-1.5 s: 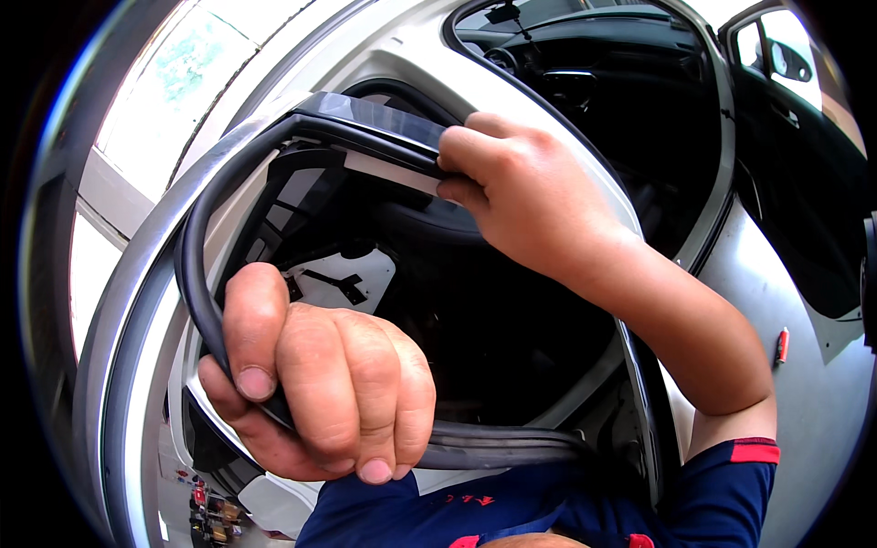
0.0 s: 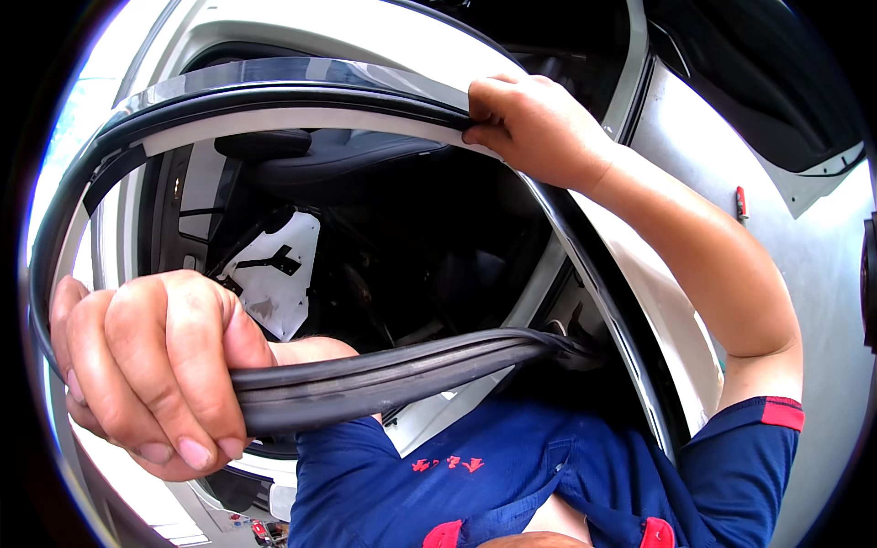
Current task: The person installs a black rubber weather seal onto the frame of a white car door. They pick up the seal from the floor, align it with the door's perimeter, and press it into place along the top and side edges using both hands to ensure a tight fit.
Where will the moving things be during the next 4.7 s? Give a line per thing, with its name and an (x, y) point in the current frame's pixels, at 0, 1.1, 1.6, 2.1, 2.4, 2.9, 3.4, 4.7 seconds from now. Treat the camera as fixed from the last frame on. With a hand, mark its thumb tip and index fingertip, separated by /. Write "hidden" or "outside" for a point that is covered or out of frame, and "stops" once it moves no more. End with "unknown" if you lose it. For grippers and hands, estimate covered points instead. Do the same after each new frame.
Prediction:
black rubber weather seal: (295, 393) (307, 379) (325, 361) (116, 301) (150, 234) (144, 208) (118, 262) (408, 118)
left hand: (104, 380)/(131, 400) (133, 432)/(141, 438) (111, 372)/(126, 351) (140, 353)/(137, 256) (192, 308)/(289, 307) (126, 301)/(303, 343) (73, 371)/(192, 383) unknown
right hand: (471, 132)/(487, 117) (514, 155)/(508, 122) (511, 153)/(497, 110) (150, 126)/(163, 101) (144, 134)/(156, 104) (143, 129)/(140, 113) (137, 130)/(130, 126) (97, 278)/(83, 221)

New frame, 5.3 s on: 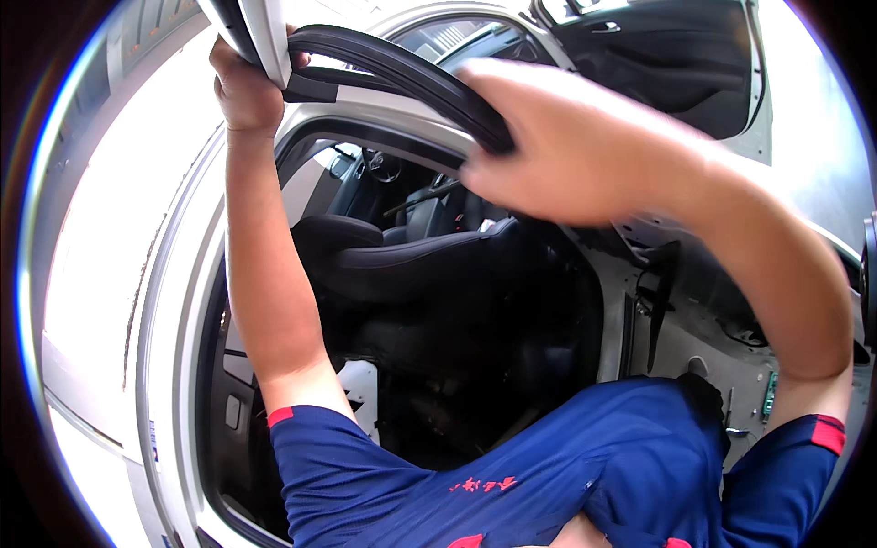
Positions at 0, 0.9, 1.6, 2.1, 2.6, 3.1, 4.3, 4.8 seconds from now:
black rubber weather seal: (425, 82) (508, 80) (503, 79) (502, 62) (492, 75) (466, 75) (432, 42) (498, 24)
left hand: (235, 33)/(282, 17) (272, 19)/(322, 23) (266, 9)/(316, 9) (264, 17)/(311, 15) (241, 12)/outside (258, 9)/(315, 6) (227, 27)/(301, 14) unknown
right hand: (470, 158)/(461, 106) (357, 68)/(364, 21) (456, 85)/(454, 71) (460, 79)/(459, 79) (466, 106)/(468, 82) (458, 95)/(454, 82) (476, 94)/(461, 83) (479, 75)/(458, 71)

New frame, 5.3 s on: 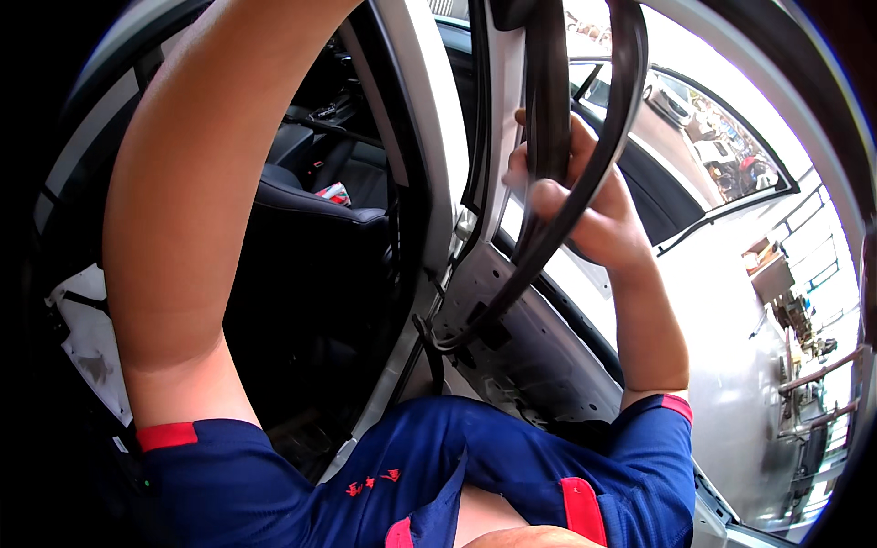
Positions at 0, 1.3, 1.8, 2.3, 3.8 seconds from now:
black rubber weather seal: (603, 153) (585, 104) (593, 118) (663, 254) (690, 285)
right hand: (540, 181)/(529, 119) (527, 18)/outside (564, 30)/(587, 7) (692, 69)/(685, 22) (719, 196)/(733, 129)

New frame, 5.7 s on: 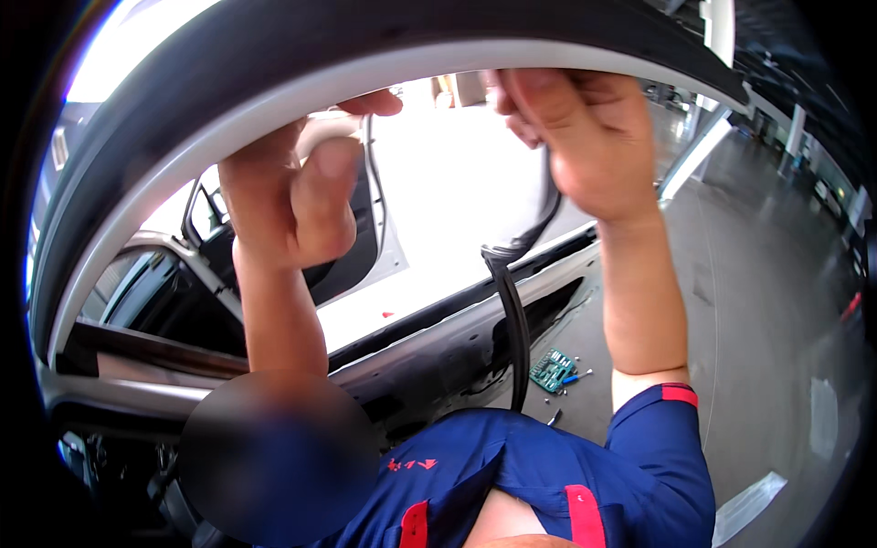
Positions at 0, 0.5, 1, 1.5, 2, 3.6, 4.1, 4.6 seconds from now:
black rubber weather seal: (548, 205) (550, 134) (583, 150) (602, 173) (667, 155) (673, 183) (661, 214) (676, 202)
left hand: (337, 124)/(359, 71) (225, 113)/(355, 22) (490, 40)/(476, 3) (497, 38)/(499, 38) (498, 48)/(498, 34) unknown
right hand: (529, 62)/(490, 55) (547, 150)/(531, 128) (557, 201)/(534, 131) (593, 286)/(550, 208) (688, 198)/(674, 160) (707, 73)/(682, 74) unknown

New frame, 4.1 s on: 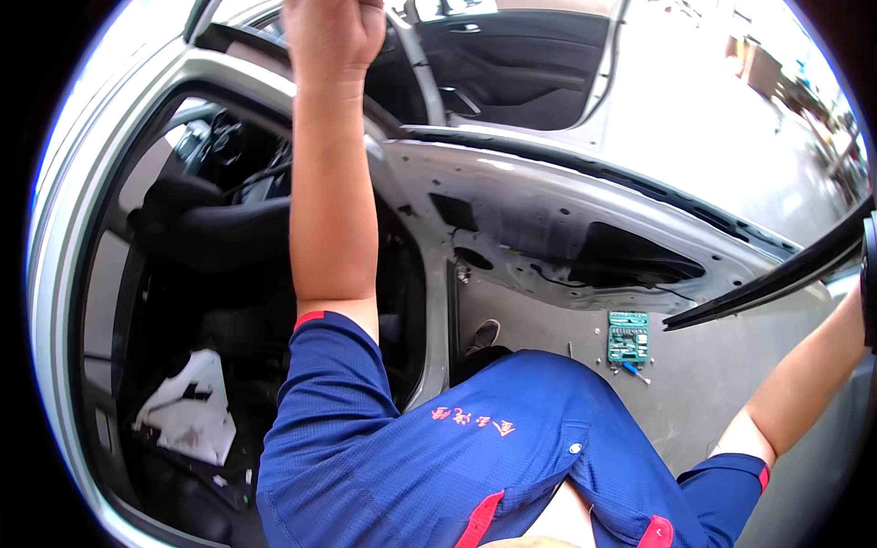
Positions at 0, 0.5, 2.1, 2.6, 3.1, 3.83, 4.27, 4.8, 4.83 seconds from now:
black rubber weather seal: (809, 267) (827, 244) (724, 190) (772, 129) (656, 118) (511, 242) (501, 204) (476, 111) (495, 89)
left hand: outside (285, 47)/(302, 35) (287, 61)/(269, 70) (298, 63)/(282, 72) (304, 69)/(292, 75) (397, 73)/(399, 62) (478, 98)/(493, 79) (471, 151)/(515, 161) (460, 162)/(511, 178)

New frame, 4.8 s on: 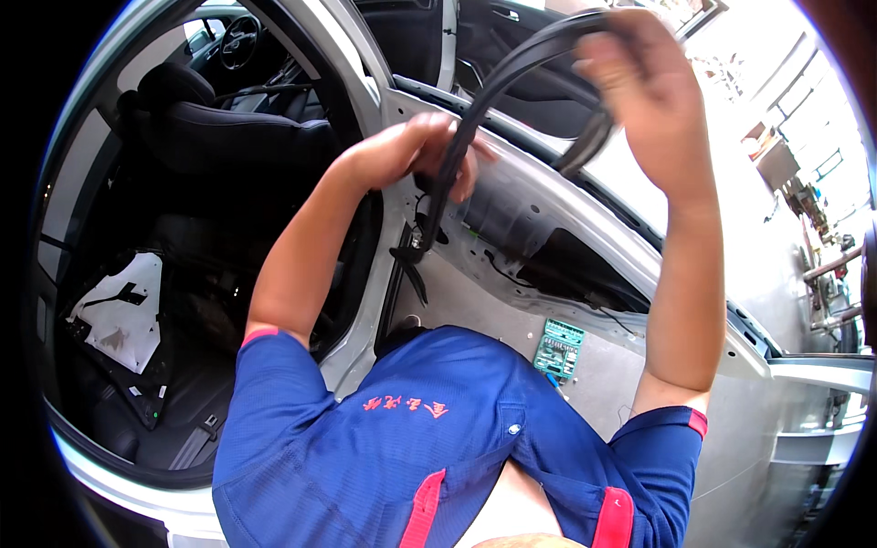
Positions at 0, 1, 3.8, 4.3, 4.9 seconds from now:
black rubber weather seal: (514, 68) (758, 87) (721, 150) (755, 117) outside
left hand: (453, 124)/(495, 157) (381, 9)/(362, 7) outside outside (429, 62)/(408, 35)
right hand: (596, 41)/(590, 23) (841, 308)/(864, 295) unknown

